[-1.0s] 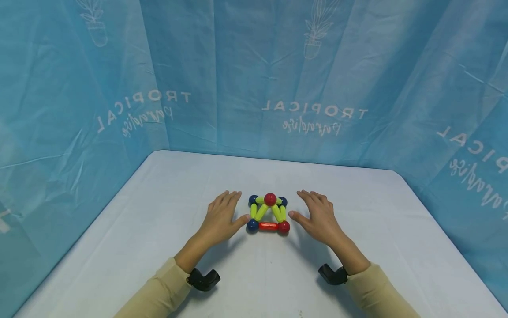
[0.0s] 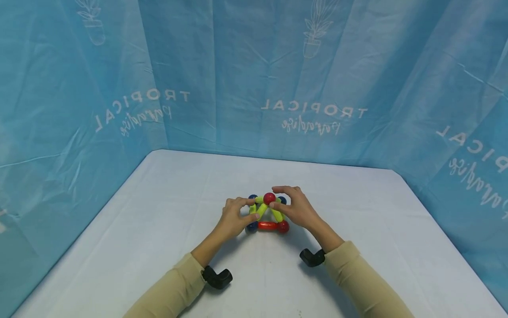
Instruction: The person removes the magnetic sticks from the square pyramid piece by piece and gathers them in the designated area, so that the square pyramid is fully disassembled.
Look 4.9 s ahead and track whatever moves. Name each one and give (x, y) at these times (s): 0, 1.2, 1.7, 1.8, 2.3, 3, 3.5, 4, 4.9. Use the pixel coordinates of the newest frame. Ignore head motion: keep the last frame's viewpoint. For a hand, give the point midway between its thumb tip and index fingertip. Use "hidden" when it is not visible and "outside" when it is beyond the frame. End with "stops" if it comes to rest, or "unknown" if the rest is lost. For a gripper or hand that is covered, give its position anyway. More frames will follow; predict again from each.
left hand: (252, 208) (257, 212) (258, 212) (258, 212) (256, 212) (254, 217) (256, 224) (243, 216) (259, 205)

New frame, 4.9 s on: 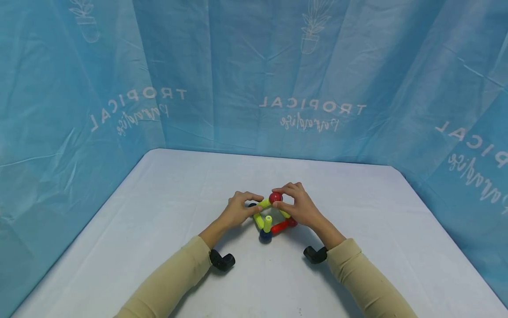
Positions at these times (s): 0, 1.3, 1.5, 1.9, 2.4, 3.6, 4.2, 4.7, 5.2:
yellow-green magnetic stick: (285, 214) hidden hidden hidden hidden (284, 202) stops
yellow-green magnetic stick: (264, 204) (262, 208) (263, 207) (263, 208) (255, 209) (259, 224) stops
left hand: (257, 203) (257, 210) (258, 209) (258, 210) (250, 210) (255, 227) (251, 205) (262, 198) (265, 200)
right hand: (267, 198) (263, 199) (264, 199) (264, 199) (268, 195) (272, 188) stops

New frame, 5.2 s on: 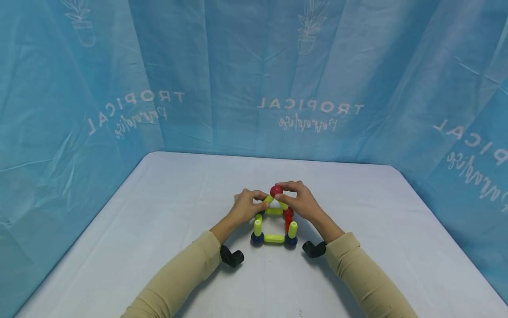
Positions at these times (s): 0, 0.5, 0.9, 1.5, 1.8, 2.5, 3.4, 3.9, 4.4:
magnetic stick-and-ball structure: (274, 223) (274, 223) (274, 224) (273, 225) (272, 225) (266, 224) (251, 219) stops
red magnetic ball: (276, 191) (276, 192) (280, 189) (283, 189) (284, 189) (299, 190) (296, 207) stops
yellow-green magnetic stick: (268, 201) (268, 200) (264, 199) (256, 199) (254, 200) (248, 199) (237, 192) stops
yellow-green magnetic stick: (258, 228) (258, 228) (258, 228) (258, 228) (258, 228) (251, 229) (232, 219) (233, 220) hidden
left hand: (264, 201) (264, 201) (260, 200) (253, 200) (251, 202) (245, 200) (233, 191) (242, 176) (277, 184)
right hand: (269, 191) (268, 191) (271, 189) (275, 188) (278, 188) (291, 189) (290, 208) stops

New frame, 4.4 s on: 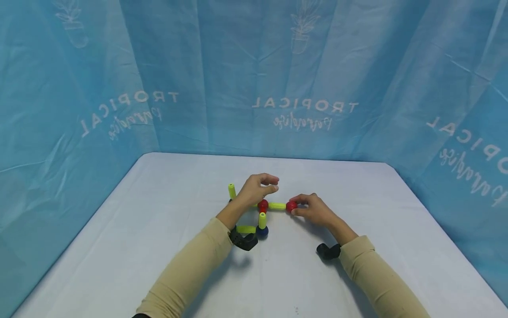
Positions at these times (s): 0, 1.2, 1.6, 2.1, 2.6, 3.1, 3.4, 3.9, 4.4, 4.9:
magnetic stick-and-ball structure: (250, 221) (235, 225) (232, 226) (230, 226) (231, 226) (231, 225) (230, 226) (230, 226) (229, 227) (226, 229)
red magnetic ball: (291, 208) (282, 212) (280, 214) (294, 205) (286, 186) stops
yellow-green magnetic stick: (277, 207) (268, 212) (266, 213) (265, 213) (265, 212) (265, 213) (265, 213) (265, 214) (263, 214) (260, 216)
yellow-green magnetic stick: (232, 192) (221, 196) (219, 196) (218, 196) (218, 196) (218, 196) (218, 196) (218, 196) (217, 196) (213, 197)
left hand: (272, 183) (261, 210) (259, 211) (258, 210) (258, 211) (258, 211) (259, 211) (255, 210) (245, 210) (242, 210)
right hand: (285, 207) (274, 212) (274, 213) (287, 204) (280, 186) (281, 182) (288, 188) (271, 211) (262, 213) (257, 217)

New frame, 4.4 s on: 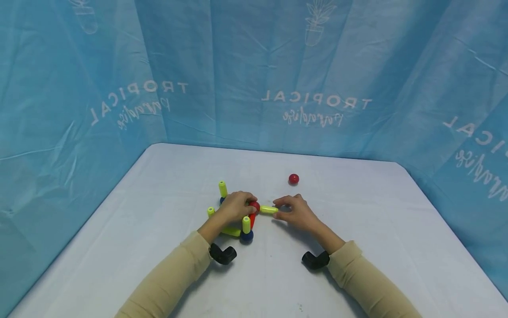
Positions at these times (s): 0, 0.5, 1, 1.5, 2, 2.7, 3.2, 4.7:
magnetic stick-and-ball structure: (234, 221) (231, 222) (229, 222) (226, 229) (225, 240) (225, 241) (227, 240) (220, 238)
yellow-green magnetic stick: (269, 209) (266, 211) (272, 211) (281, 199) (255, 184) (252, 181) stops
yellow-green magnetic stick: (223, 189) (219, 191) (218, 191) (220, 195) (227, 203) (231, 207) (231, 207) (249, 214)
yellow-green magnetic stick: (211, 212) (208, 215) (206, 216) (200, 218) (198, 221) (200, 220) (201, 220) (205, 210)
left hand: (251, 204) (248, 205) (246, 205) (246, 216) (246, 234) (236, 213) (209, 216) (216, 221)
right hand: (268, 208) (263, 212) (270, 212) (279, 200) (255, 184) (253, 180) (255, 180) (247, 212)

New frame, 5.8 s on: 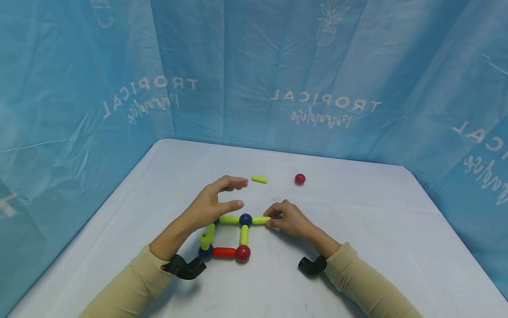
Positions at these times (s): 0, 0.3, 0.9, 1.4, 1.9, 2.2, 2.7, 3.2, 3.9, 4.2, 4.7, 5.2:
magnetic stick-and-ball structure: (227, 237) (227, 237) (226, 236) (226, 236) (224, 236) (225, 236) (224, 237) (232, 238) (274, 242) (275, 242) (275, 242) (280, 241)
yellow-green magnetic stick: (261, 220) (261, 220) (261, 220) (261, 220) (267, 194) (261, 186) (256, 185) stops
yellow-green magnetic stick: (211, 202) (211, 200) (211, 200) (211, 200) (211, 200) (211, 200) (211, 200) (216, 202) (260, 206) (260, 207) stops
left hand: (240, 193) (245, 205) (244, 215) (243, 216) (240, 216) (239, 217) (239, 217) (247, 218) (289, 218) (275, 198) (258, 202) (253, 205)
right hand: (260, 220) (260, 219) (260, 220) (259, 220) (267, 195) (260, 186) (255, 185) (267, 188) (301, 203) (289, 208) (269, 220) (275, 224)

